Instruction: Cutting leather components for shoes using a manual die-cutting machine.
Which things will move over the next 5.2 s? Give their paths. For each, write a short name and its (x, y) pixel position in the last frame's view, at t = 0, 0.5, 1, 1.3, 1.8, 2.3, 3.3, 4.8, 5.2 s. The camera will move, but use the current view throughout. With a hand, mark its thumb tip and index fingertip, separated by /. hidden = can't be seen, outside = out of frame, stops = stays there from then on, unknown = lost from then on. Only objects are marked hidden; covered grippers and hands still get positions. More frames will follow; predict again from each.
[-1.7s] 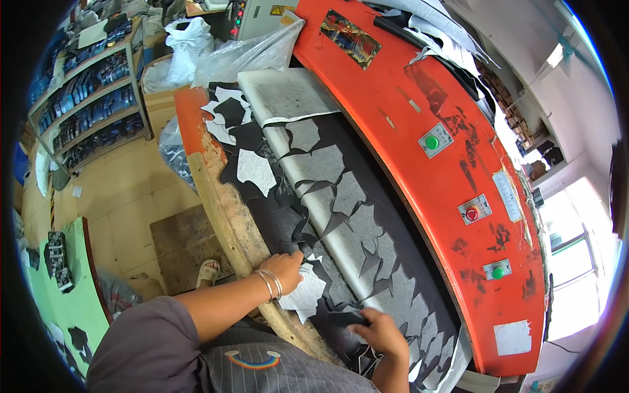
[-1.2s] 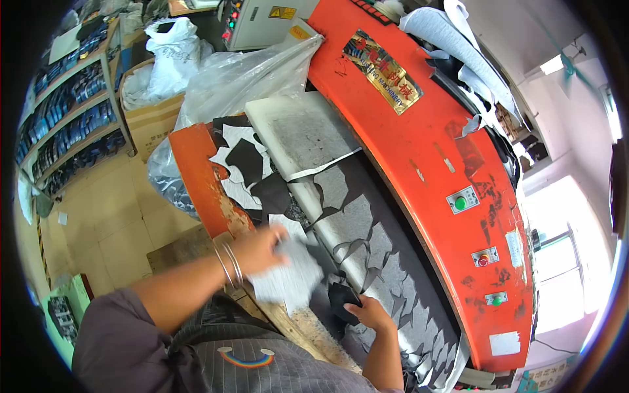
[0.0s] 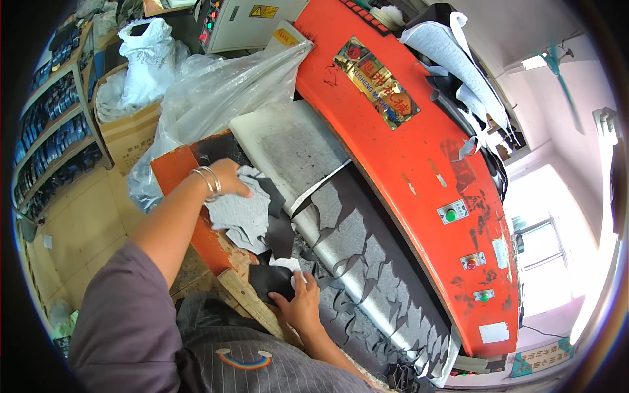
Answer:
stack of grey-backed cut leather pieces: (239, 208) (263, 245) (265, 245) (286, 292) (302, 365) outside hidden hidden hidden
stack of black cut leather pieces: (272, 280) (280, 288) (293, 285) (345, 303) (303, 351) outside hidden hidden hidden
pile of grey and black cut leather pieces: (258, 224) (268, 254) (274, 251) (293, 297) (301, 373) outside hidden hidden hidden
left hand: (248, 197)/(234, 177) (270, 233)/(263, 213) (268, 231)/(260, 212) (277, 286)/(268, 264) (298, 369)/(284, 353) outside outside (349, 188)/(334, 173) (345, 185)/(337, 180)
right hand: (274, 294)/(302, 266) (274, 299)/(300, 283) (299, 302)/(312, 283) (349, 319)/(361, 302) (322, 372)/(312, 369) outside outside/(370, 391) (427, 310)/(428, 318) (432, 309)/(430, 314)

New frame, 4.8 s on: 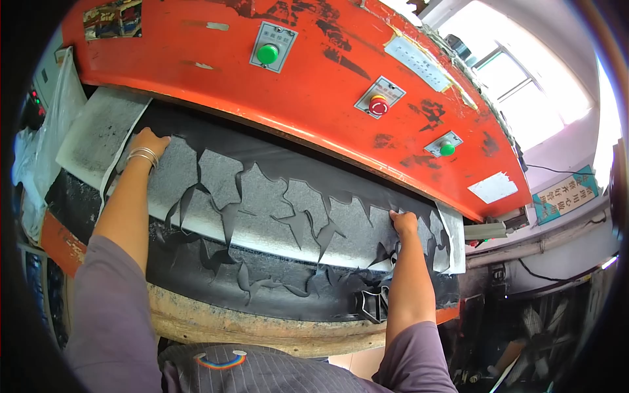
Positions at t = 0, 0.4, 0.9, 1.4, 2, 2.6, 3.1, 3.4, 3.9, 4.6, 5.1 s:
steel cutting die: (371, 306) (371, 306) (371, 306) (371, 306) (371, 306) (371, 306) (371, 306) (371, 306) (371, 306) (371, 307) (356, 333)
steel cutting die: hidden hidden hidden (415, 299) (417, 298) (491, 122) (494, 86) (484, 78) stops
black leather sheet: (295, 169) (291, 170) (293, 186) stops
left hand: (168, 139)/(150, 136) (153, 144)/(143, 147) (136, 177)/(127, 181) (192, 166)/(179, 149) (304, 332)/(303, 305) (325, 330)/(320, 306) (301, 317)/(295, 309) (344, 246)/(341, 231) (216, 193)/(195, 168) (347, 273)/(344, 245) (142, 168)/(145, 158)
right hand: (391, 212)/(400, 220) (393, 210)/(395, 217) (390, 241)/(391, 247) (436, 297)/(436, 294) (409, 317)/(414, 313) (505, 171)/(510, 166) (495, 127)/(503, 113) (372, 233)/(378, 212) (402, 290)/(415, 277) (365, 334)/(369, 328) (353, 367)/(354, 355)

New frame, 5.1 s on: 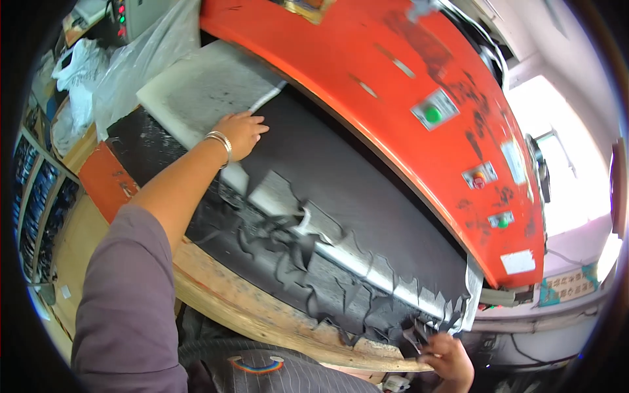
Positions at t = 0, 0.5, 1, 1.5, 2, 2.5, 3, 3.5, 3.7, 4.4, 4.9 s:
steel cutting die: (417, 339) (270, 140) (271, 136) (261, 137) (261, 141) (258, 141) (255, 134) (252, 131) (253, 132) (271, 117) hidden
left hand: (265, 142)/(268, 133) (232, 142)/(243, 116) (226, 138)/(238, 109) (231, 126)/(247, 98) (236, 123)/(254, 97) (237, 122)/(254, 96) (237, 115)/(251, 90) (235, 118)/(250, 91) (233, 120)/(249, 93) (363, 159)/(365, 154) (411, 169)/(392, 173)
right hand: (417, 364)/(421, 353) (284, 161)/(276, 153) (245, 172)/(281, 152) (252, 179)/(287, 144) (252, 186)/(288, 158) (250, 182)/(279, 172) (251, 178)/(279, 167) (252, 178)/(281, 165) (251, 178)/(280, 167) (474, 245)/(483, 246) (523, 246)/(522, 251)

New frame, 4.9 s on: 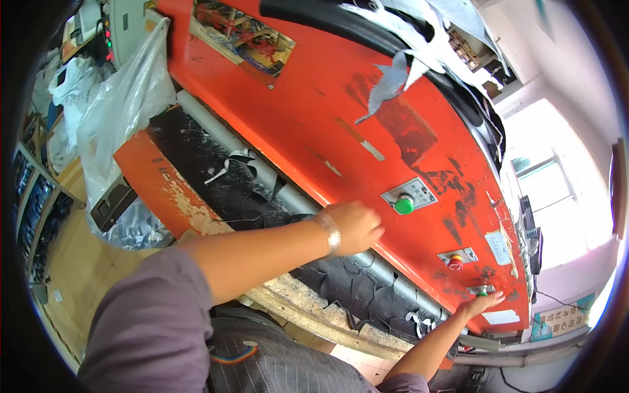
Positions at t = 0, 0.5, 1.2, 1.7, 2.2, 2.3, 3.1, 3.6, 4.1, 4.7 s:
steel cutting die: hidden hidden (249, 181) (228, 267) (289, 201) (283, 201) (292, 212) (291, 211) (288, 216) hidden
sliding press table with white cutting board: (319, 255) (279, 234) (275, 244) stops
black cut leather piece: hidden hidden hidden (236, 195) (259, 197) (242, 220) (218, 272) stops
left hand: (377, 229)/(362, 228) (239, 266)/(235, 264) (195, 267)/(204, 242) (226, 267)/(252, 229) (255, 205)/(249, 193) (240, 225)/(237, 214) (253, 220)/(263, 192) (249, 220)/(262, 190) (248, 218)/(261, 192) (420, 233)/(391, 237)
right hand: (502, 290)/(504, 293) (484, 250)/(499, 235) (249, 208)/(275, 180) (230, 279)/(237, 264) (283, 223)/(302, 210) (279, 222)/(297, 207) (289, 247)/(320, 231) (289, 247)/(320, 232) (289, 253)/(324, 236) (505, 309)/(508, 316)

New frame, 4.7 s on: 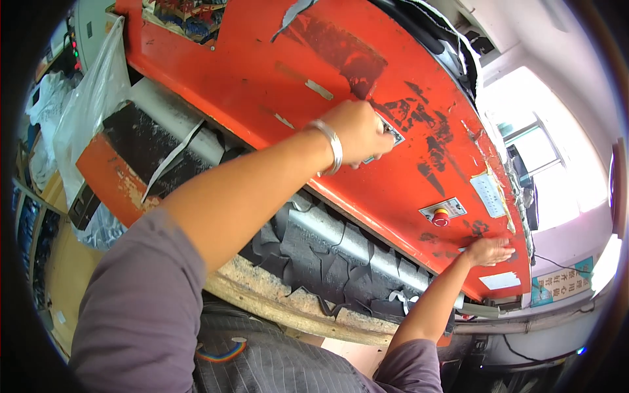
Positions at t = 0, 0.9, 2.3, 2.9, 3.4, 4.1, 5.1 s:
steel cutting die: hidden hidden (293, 185) (315, 166) (315, 164) (311, 160) hidden
sliding press table with white cutting board: (305, 231) (286, 256) (298, 215) stops
grey-backed cut leather piece: hidden hidden (268, 168) (219, 202) (218, 191) stops
left hand: (396, 148)/(365, 156) (243, 282)/(234, 277) (281, 166)/(279, 166) (242, 200)/(246, 182) (284, 183)/(292, 174) (281, 174)/(286, 158) (392, 166)/(380, 163)
right hand: (510, 241)/(515, 252) (288, 322)/(300, 299) (295, 209)/(299, 194) (320, 199)/(345, 170) (323, 208)/(346, 179) (324, 205)/(344, 177) (507, 252)/(514, 255)

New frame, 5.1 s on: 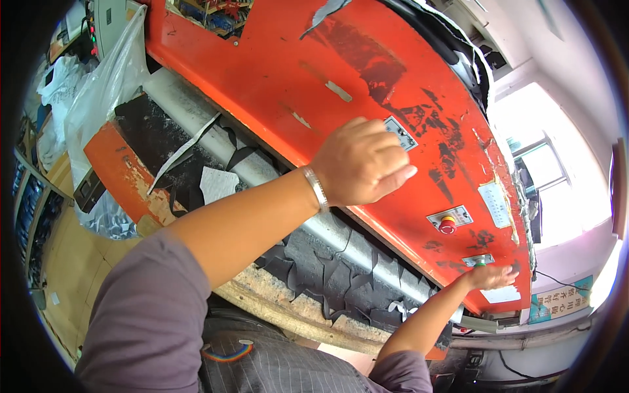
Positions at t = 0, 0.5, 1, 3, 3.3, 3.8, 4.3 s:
steel cutting die: hidden hidden (316, 187) (345, 228) (342, 225) (347, 223) (377, 215)
sliding press table with white cutting board: (310, 236) (300, 243) (304, 232) (324, 251) stops
left hand: (404, 171)/(392, 167) (270, 289)/(257, 288) (261, 294)/(245, 288) (324, 267)/(324, 246) (324, 266)/(324, 248) (323, 265)/(322, 249) (395, 154)/(384, 157)
right hand: (510, 263)/(517, 267) (309, 328)/(323, 302) (290, 328)/(297, 307) (349, 258)/(368, 230) (346, 256)/(366, 228) (345, 257)/(365, 227) (510, 241)/(519, 244)

